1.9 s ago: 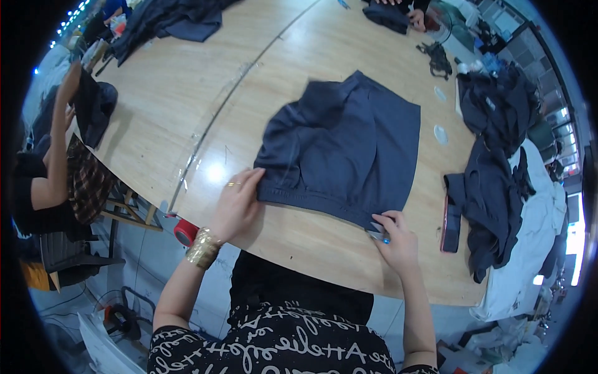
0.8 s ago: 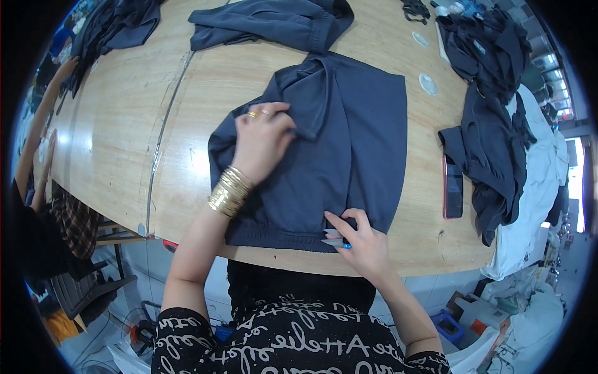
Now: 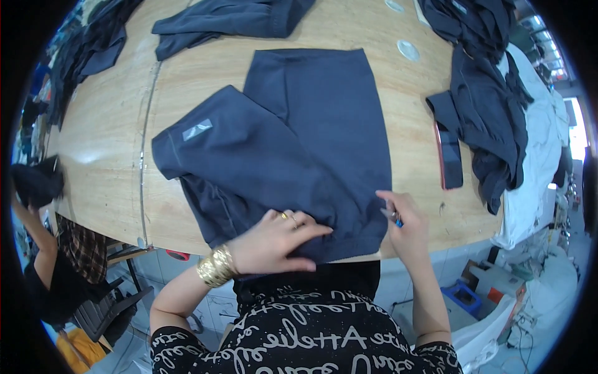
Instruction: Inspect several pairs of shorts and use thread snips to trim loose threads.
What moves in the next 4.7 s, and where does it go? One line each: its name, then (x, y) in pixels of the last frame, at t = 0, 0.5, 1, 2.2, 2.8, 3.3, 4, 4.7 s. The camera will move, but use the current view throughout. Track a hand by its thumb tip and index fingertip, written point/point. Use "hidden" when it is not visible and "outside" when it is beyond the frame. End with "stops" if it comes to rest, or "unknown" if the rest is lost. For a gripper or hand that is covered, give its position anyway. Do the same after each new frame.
dark navy shorts with logo: (285, 159) (301, 149) (299, 153) (277, 155) stops
blue-handled thread snips: (393, 218) (394, 244) (371, 248) (358, 222) (354, 222) (365, 222) (358, 223) (352, 222)
left hand: (301, 246)/(318, 219) (311, 244)/(326, 208) (330, 242)/(342, 249) (308, 211)/(316, 207) (312, 213)/(316, 214) (307, 216)/(315, 207) (312, 216)/(321, 209) (313, 213)/(325, 211)
right hand: (389, 219)/(382, 195) (375, 241)/(389, 212) (367, 243)/(363, 222) (344, 228)/(357, 209) (341, 228)/(354, 212) (352, 225)/(366, 211) (349, 229)/(361, 210) (349, 231)/(359, 212)

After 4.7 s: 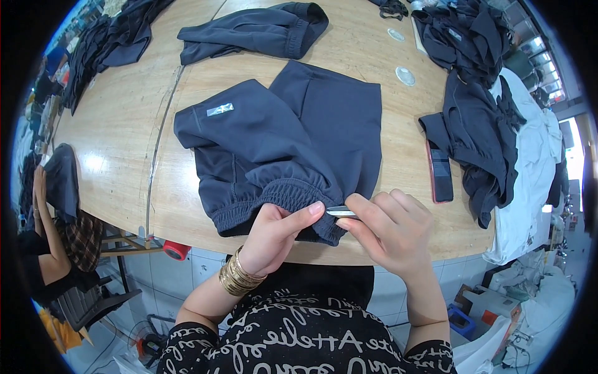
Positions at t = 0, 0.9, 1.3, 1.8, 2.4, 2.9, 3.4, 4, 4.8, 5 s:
dark navy shorts with logo: (287, 152) (288, 148) (299, 161) (304, 167) (300, 166) (313, 159) (303, 167) (327, 157) (327, 167) (323, 165)
blue-handled thread snips: (348, 212) (384, 199) (399, 190) (409, 185) (401, 185) (443, 158) (427, 184) (457, 162) (431, 177) (416, 180)
left hand: (313, 203)/(324, 205) (316, 222)/(323, 203) (303, 190)/(299, 193) (299, 193)/(302, 198) (286, 192)/(289, 198) (238, 166)/(256, 142) (221, 168)/(237, 163) (209, 162)/(222, 156) (328, 193)/(333, 185) (327, 199)/(333, 201)
right hand: (344, 222)/(354, 202) (356, 200)/(360, 185) (374, 198)/(373, 199) (386, 190)/(385, 191) (380, 184)/(371, 188) (407, 165)/(411, 164) (409, 180)/(407, 173) (447, 154)/(443, 153) (410, 180)/(409, 178) (395, 184)/(397, 176)

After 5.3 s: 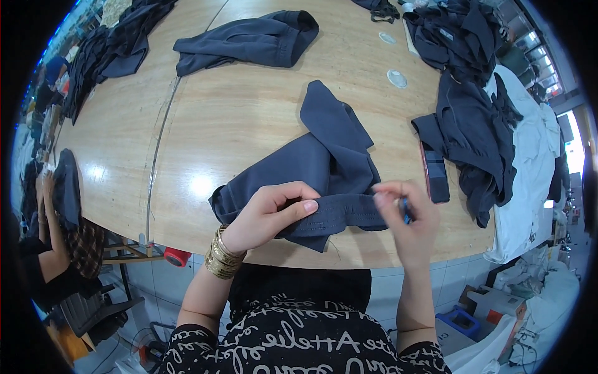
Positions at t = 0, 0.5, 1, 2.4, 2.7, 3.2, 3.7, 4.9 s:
blue-handled thread snips: (404, 208) (363, 223) (376, 210) (345, 233) (388, 226) (359, 223) (364, 224) (349, 226)
left hand: (314, 205)/(320, 206) (321, 216)/(323, 213) (318, 207)/(316, 217) (329, 205)/(314, 217) (326, 199)/(304, 217) (323, 199)/(308, 221) (323, 214)/(321, 219) (318, 207)/(316, 217)
right hand: (374, 204)/(380, 191) (342, 220)/(350, 207) (341, 219)/(352, 215) (333, 238)/(337, 217) (358, 231)/(364, 214) (345, 234)/(358, 210) (343, 234)/(358, 209) (337, 234)/(351, 212)

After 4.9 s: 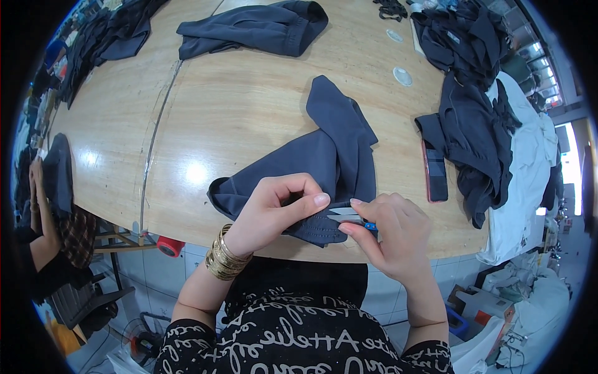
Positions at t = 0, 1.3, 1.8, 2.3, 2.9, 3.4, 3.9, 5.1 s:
blue-handled thread snips: (355, 219) (358, 219) (365, 224) (362, 221) (356, 232) (354, 230) (367, 223) (356, 227)
left hand: (325, 199)/(322, 209) (329, 201)/(318, 214) (320, 188)/(317, 206) (319, 189)/(317, 208) (315, 183)/(315, 201) (316, 188)/(315, 197) (319, 232)/(324, 168) (325, 216)/(330, 164)
right hand: (343, 227)/(358, 206) (347, 226)/(360, 211) (350, 228)/(366, 215) (343, 225)/(359, 212) (342, 239)/(357, 220) (343, 235)/(357, 221) (349, 231)/(365, 209) (350, 235)/(362, 222)

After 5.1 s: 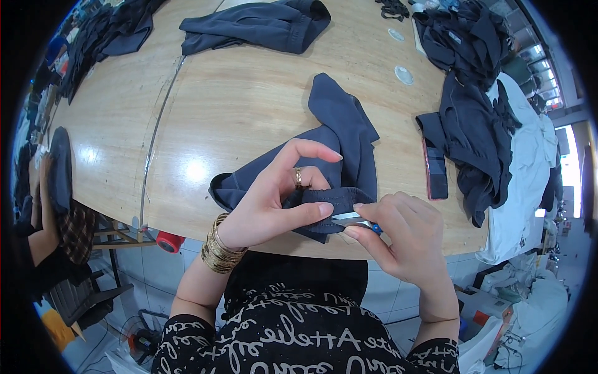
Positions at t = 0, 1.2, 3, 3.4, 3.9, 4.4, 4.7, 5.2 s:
blue-handled thread snips: (359, 221) (360, 221) (373, 215) (372, 215) (365, 218) (375, 212) (371, 216) (366, 221)
left hand: (328, 209)/(333, 157) (329, 207)/(332, 162) (329, 207)/(339, 171) (325, 204)/(331, 162) (328, 210)/(336, 168) (324, 204)/(331, 164) stops
right hand: (353, 229)/(365, 216) (354, 231)/(370, 220) (359, 219)/(360, 198) (355, 228)/(372, 203) (353, 230)/(366, 211) (358, 224)/(374, 204) (358, 227)/(373, 207) (354, 234)/(367, 212)

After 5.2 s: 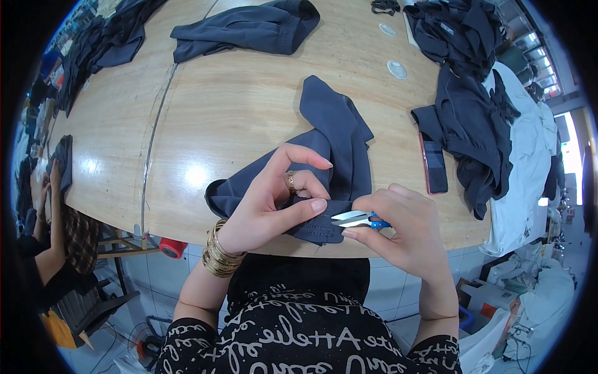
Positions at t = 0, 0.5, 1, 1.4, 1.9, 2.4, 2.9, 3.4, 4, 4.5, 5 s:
blue-handled thread snips: (361, 220) (358, 219) (354, 219) (358, 217) (356, 218) (360, 217) (380, 209) (358, 225) (365, 222) (357, 221) (354, 224)
left hand: (320, 207)/(323, 164) (321, 207)/(319, 167) (321, 205)/(315, 169) (319, 205)/(313, 171) (320, 207)/(317, 176) (320, 204)/(316, 174) (312, 194)/(309, 166) (316, 191)/(311, 163) (323, 212)/(318, 158) (321, 211)/(316, 155) (319, 213)/(319, 161)
right hand: (350, 233)/(361, 210) (343, 231)/(356, 210) (345, 224)/(358, 211) (347, 224)/(362, 207) (344, 224)/(359, 207) (346, 224)/(360, 205) (349, 211)/(365, 196) (344, 217)/(349, 210) (348, 232)/(364, 211) (348, 231)/(359, 212) (342, 233)/(354, 216)

